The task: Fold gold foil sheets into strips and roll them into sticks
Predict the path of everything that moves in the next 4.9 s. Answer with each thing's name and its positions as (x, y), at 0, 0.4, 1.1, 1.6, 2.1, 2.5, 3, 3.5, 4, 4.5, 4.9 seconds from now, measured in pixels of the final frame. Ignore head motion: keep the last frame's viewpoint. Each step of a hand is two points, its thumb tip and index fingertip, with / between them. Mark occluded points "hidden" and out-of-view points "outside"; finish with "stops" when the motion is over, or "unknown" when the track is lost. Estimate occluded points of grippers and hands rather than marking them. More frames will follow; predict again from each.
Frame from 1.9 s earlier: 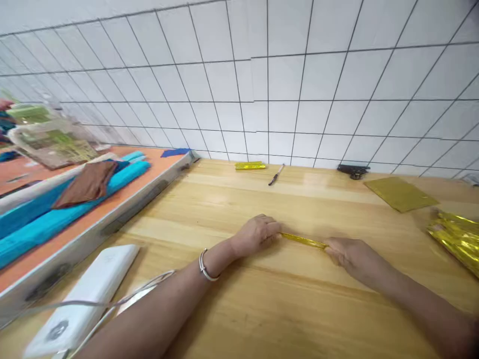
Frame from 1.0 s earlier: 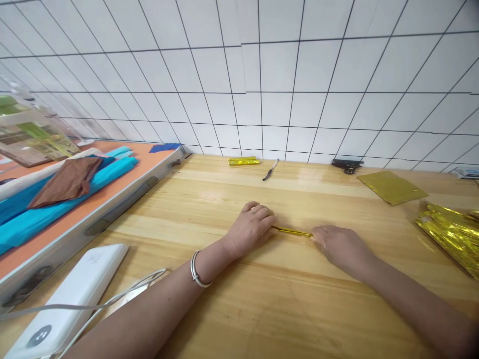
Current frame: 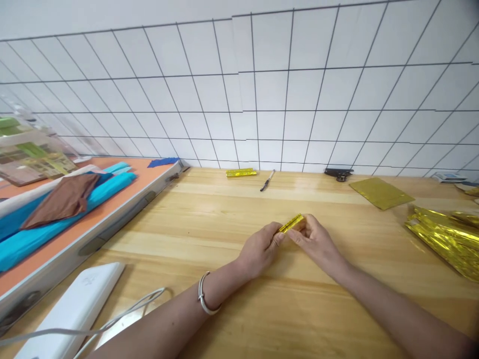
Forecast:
left hand: (283, 234)/(285, 236) (285, 239)/(281, 238) (278, 240)/(283, 232) (282, 240)/(285, 233) (281, 236)/(285, 236) (281, 243)/(290, 242) (280, 241)/(288, 231) (281, 238)/(285, 226) (284, 244)/(286, 230) (281, 241)/(288, 233) (284, 243)/(291, 235)
right hand: (290, 231)/(294, 224) (297, 231)/(296, 232) (299, 230)/(298, 233) (299, 230)/(300, 233) (299, 231)/(298, 231) (298, 232)/(299, 229) (298, 233)/(298, 230) stops

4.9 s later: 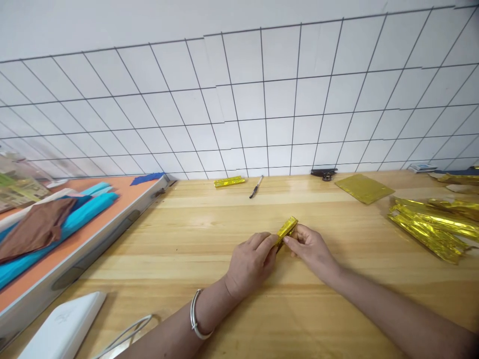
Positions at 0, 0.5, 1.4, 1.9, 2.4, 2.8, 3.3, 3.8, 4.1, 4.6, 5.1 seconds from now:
folded gold foil strip: (284, 234) (283, 233) (284, 232) (284, 233) (284, 234) (284, 233) (283, 233) (284, 233) (283, 233) (281, 241) (284, 244)
right hand: (284, 238)/(284, 237) (284, 237)/(285, 238) (286, 236)/(292, 215) (286, 237)/(292, 215) (287, 237)/(292, 216) (286, 237)/(291, 216) (286, 237)/(291, 217) (286, 236)/(291, 215) (292, 232)/(291, 217) (289, 236)/(294, 229) (288, 248)/(286, 244)

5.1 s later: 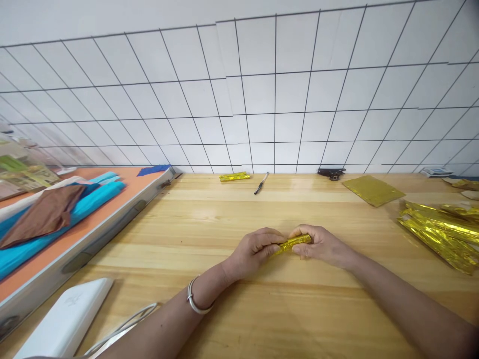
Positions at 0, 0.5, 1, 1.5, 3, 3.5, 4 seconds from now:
folded gold foil strip: (290, 243) (283, 228) (269, 233) (282, 238) (280, 246) (281, 247) (285, 245)
left hand: (279, 248)/(289, 242) (278, 235)/(277, 225) (278, 236)/(271, 231) (285, 251)/(284, 240) (279, 241)/(283, 240) (278, 236)/(286, 238) (277, 234)/(283, 233)
right hand: (295, 248)/(292, 243) (293, 237)/(293, 227) (284, 261)/(279, 246) (299, 242)/(285, 229) (296, 243)/(288, 234) (298, 242)/(287, 231) (300, 240)/(287, 231)

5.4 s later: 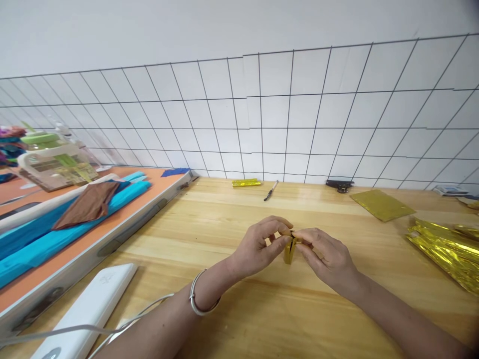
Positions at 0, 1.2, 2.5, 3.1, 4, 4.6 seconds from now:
folded gold foil strip: (290, 248) (292, 248) (292, 243) (292, 226) stops
left hand: (288, 238)/(290, 241) (293, 240)/(298, 241) (291, 236)/(294, 230) (295, 230)/(298, 218) (296, 231)/(299, 222) (295, 232)/(299, 222)
right hand: (304, 247)/(294, 236) (305, 246)/(298, 237) (305, 240)/(303, 236) (307, 227)/(303, 223) (307, 230)/(308, 228) (307, 230)/(307, 228)

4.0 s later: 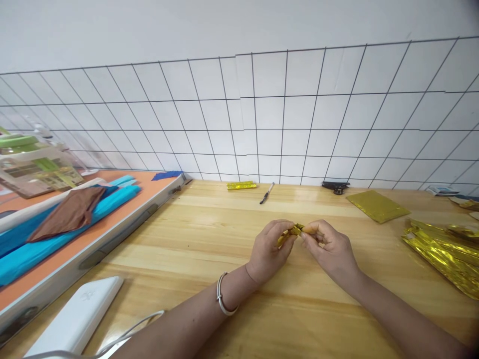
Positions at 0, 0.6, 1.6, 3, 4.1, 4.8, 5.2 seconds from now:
folded gold foil strip: (290, 233) (291, 235) (290, 237) (296, 238) (306, 257) (302, 253) (291, 233)
left hand: (292, 237)/(295, 228) (292, 238)/(295, 228) (293, 238)/(295, 238) (294, 246)/(291, 239) (305, 270)/(298, 256) (305, 261)/(306, 263) (298, 242)/(291, 235)
right hand: (304, 236)/(305, 234) (304, 236)/(304, 234) (304, 238)/(305, 242) (301, 242)/(299, 233) (320, 254)/(311, 258) (312, 246)/(305, 250) (293, 244)/(293, 229)

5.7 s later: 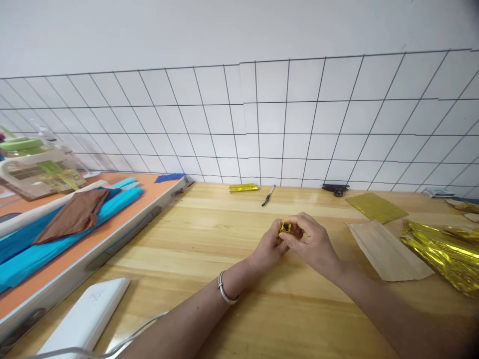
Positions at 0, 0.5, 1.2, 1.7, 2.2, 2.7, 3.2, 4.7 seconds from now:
folded gold foil strip: (289, 229) (284, 240) (287, 231) (298, 225) (292, 232) (290, 235) (290, 234) (285, 236)
left hand: (294, 238)/(293, 230) (284, 247)/(283, 243) (271, 218)/(276, 213) (273, 223)/(280, 232) (271, 227)/(276, 227) (269, 229)/(272, 230) (270, 229)/(272, 230) (269, 234)/(269, 232)
right hand: (285, 233)/(283, 227) (298, 242)/(286, 239) (314, 233)/(306, 231) (320, 230)/(316, 224) (318, 235)/(311, 231) (316, 240)/(307, 237) (316, 239)/(309, 234) (306, 244)/(297, 237)

